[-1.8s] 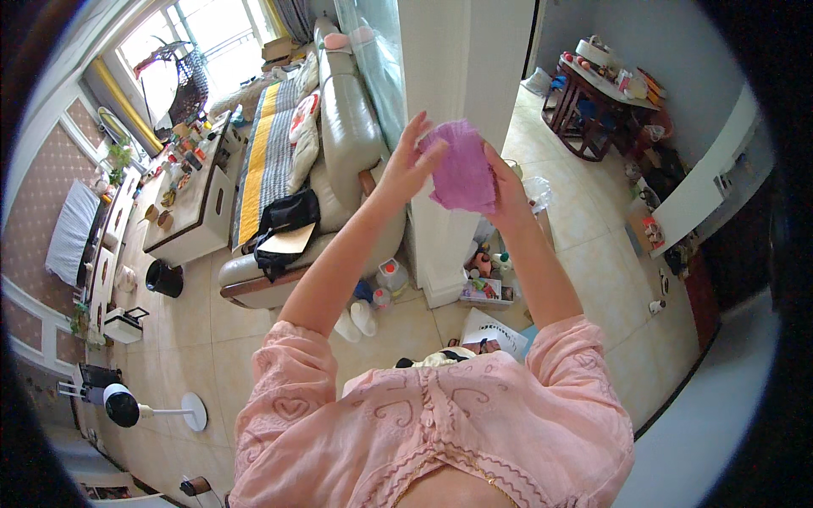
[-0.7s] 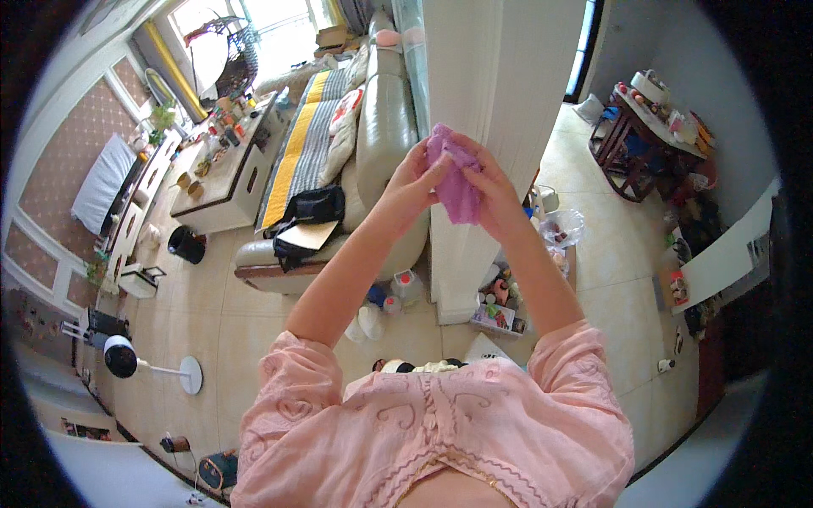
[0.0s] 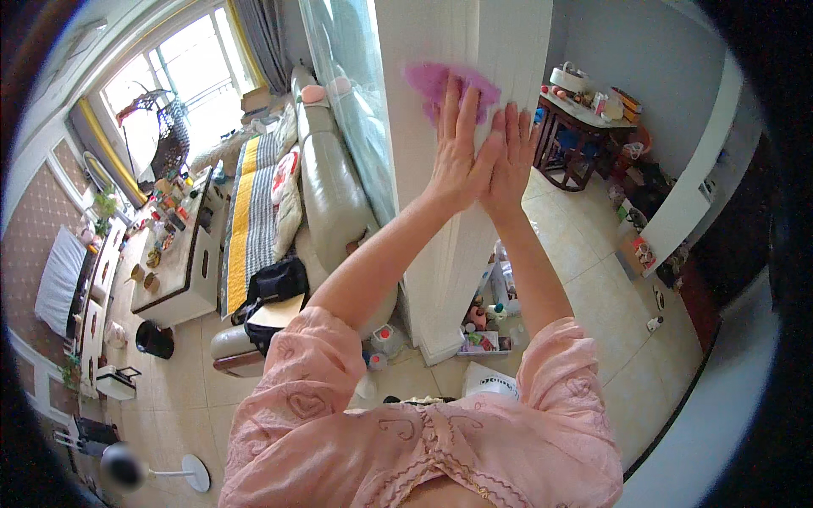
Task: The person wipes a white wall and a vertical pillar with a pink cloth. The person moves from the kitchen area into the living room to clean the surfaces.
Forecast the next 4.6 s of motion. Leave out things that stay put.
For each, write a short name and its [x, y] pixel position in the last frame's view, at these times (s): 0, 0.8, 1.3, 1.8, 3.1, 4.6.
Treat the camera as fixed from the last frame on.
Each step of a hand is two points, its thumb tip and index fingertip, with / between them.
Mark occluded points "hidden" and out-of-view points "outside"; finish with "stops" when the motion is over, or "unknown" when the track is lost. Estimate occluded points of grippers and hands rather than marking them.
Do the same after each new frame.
pink cleaning cloth: [452, 89] [474, 58] [464, 143] [468, 119] [462, 150] [454, 251]
left hand: [494, 140]/[466, 90] [500, 117]/[496, 68] [487, 195]/[487, 156] [485, 184]/[492, 147] [460, 181]/[468, 159] [444, 283]/[442, 243]
right hand: [484, 147]/[499, 112] [486, 154]/[496, 117] [507, 163]/[510, 121] [476, 168]/[476, 118] [484, 196]/[478, 161] [462, 283]/[455, 255]

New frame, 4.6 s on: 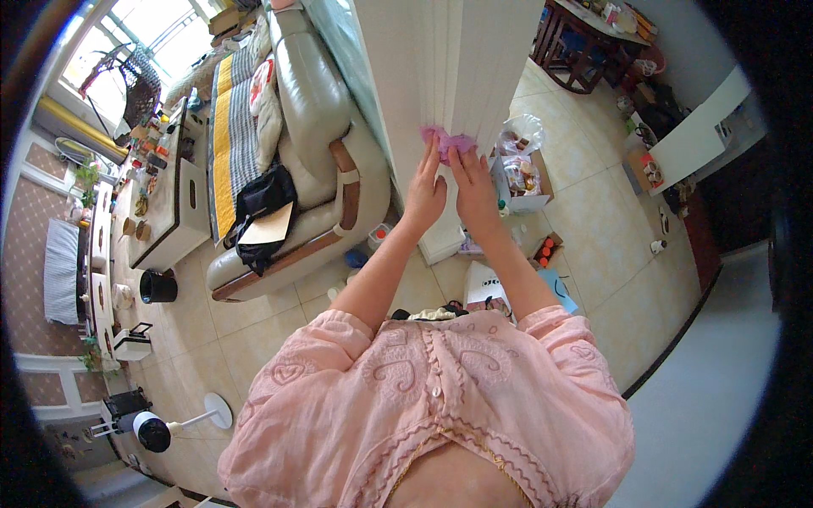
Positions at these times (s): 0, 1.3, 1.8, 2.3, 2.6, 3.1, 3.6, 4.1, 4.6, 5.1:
pink cleaning cloth: [448, 144] [445, 179] [444, 160] [444, 169] [444, 181] [445, 185] [449, 143] [445, 171] [447, 193] [478, 52]
left hand: [438, 179]/[434, 135] [446, 202]/[440, 174] [423, 160]/[446, 154] [428, 171]/[445, 166] [425, 179]/[443, 176] [431, 176]/[450, 175] [421, 167]/[437, 138] [419, 182]/[448, 170] [421, 184]/[446, 185] [422, 136]/[428, 112]
right hand: [460, 179]/[450, 148] [446, 211]/[448, 183] [491, 158]/[450, 147] [467, 177]/[448, 164] [472, 182]/[446, 176] [477, 178]/[445, 171] [485, 158]/[458, 139] [470, 182]/[454, 174] [451, 193]/[448, 188] [484, 82]/[492, 61]

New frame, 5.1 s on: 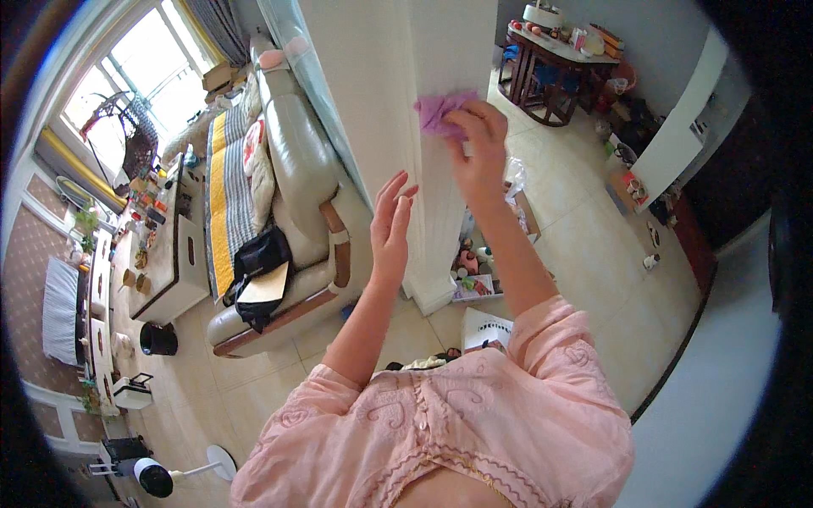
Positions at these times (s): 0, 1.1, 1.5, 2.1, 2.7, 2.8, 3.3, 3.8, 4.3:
pink cleaning cloth: [445, 113] [440, 143] [441, 164] [437, 214] [429, 107] [434, 143] [405, 21] [419, 116] [412, 85]
left hand: [400, 199]/[405, 174] [422, 158]/[383, 123] [412, 158]/[376, 122] [412, 158]/[371, 125] [415, 163]/[378, 130] [416, 162]/[379, 130] [423, 161]/[389, 126] [418, 158]/[387, 127] [423, 163]/[395, 128]
right hand: [453, 140]/[457, 121] [453, 158]/[448, 145] [452, 174]/[447, 165] [448, 215]/[442, 211] [441, 123]/[435, 106] [445, 152]/[438, 138] [419, 39]/[411, 16] [441, 118]/[426, 103] [422, 93]/[413, 74]

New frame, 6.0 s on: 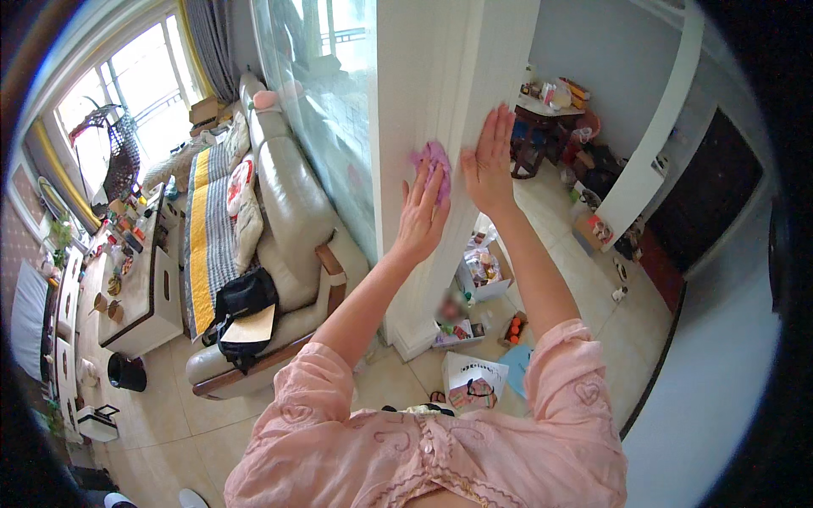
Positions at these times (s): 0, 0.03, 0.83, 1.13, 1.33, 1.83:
pink cleaning cloth: [433, 168] [435, 154] [432, 166] [423, 195] [446, 120] [428, 186]
left hand: [447, 194]/[440, 158] [448, 189]/[441, 153] [445, 196]/[438, 166] [431, 219]/[427, 190] [454, 157]/[458, 119] [432, 215]/[449, 192]
right hand: [463, 150]/[494, 113] [464, 150]/[494, 113] [458, 153]/[489, 115] [454, 149]/[480, 111] [471, 156]/[472, 119] [467, 204]/[461, 165]

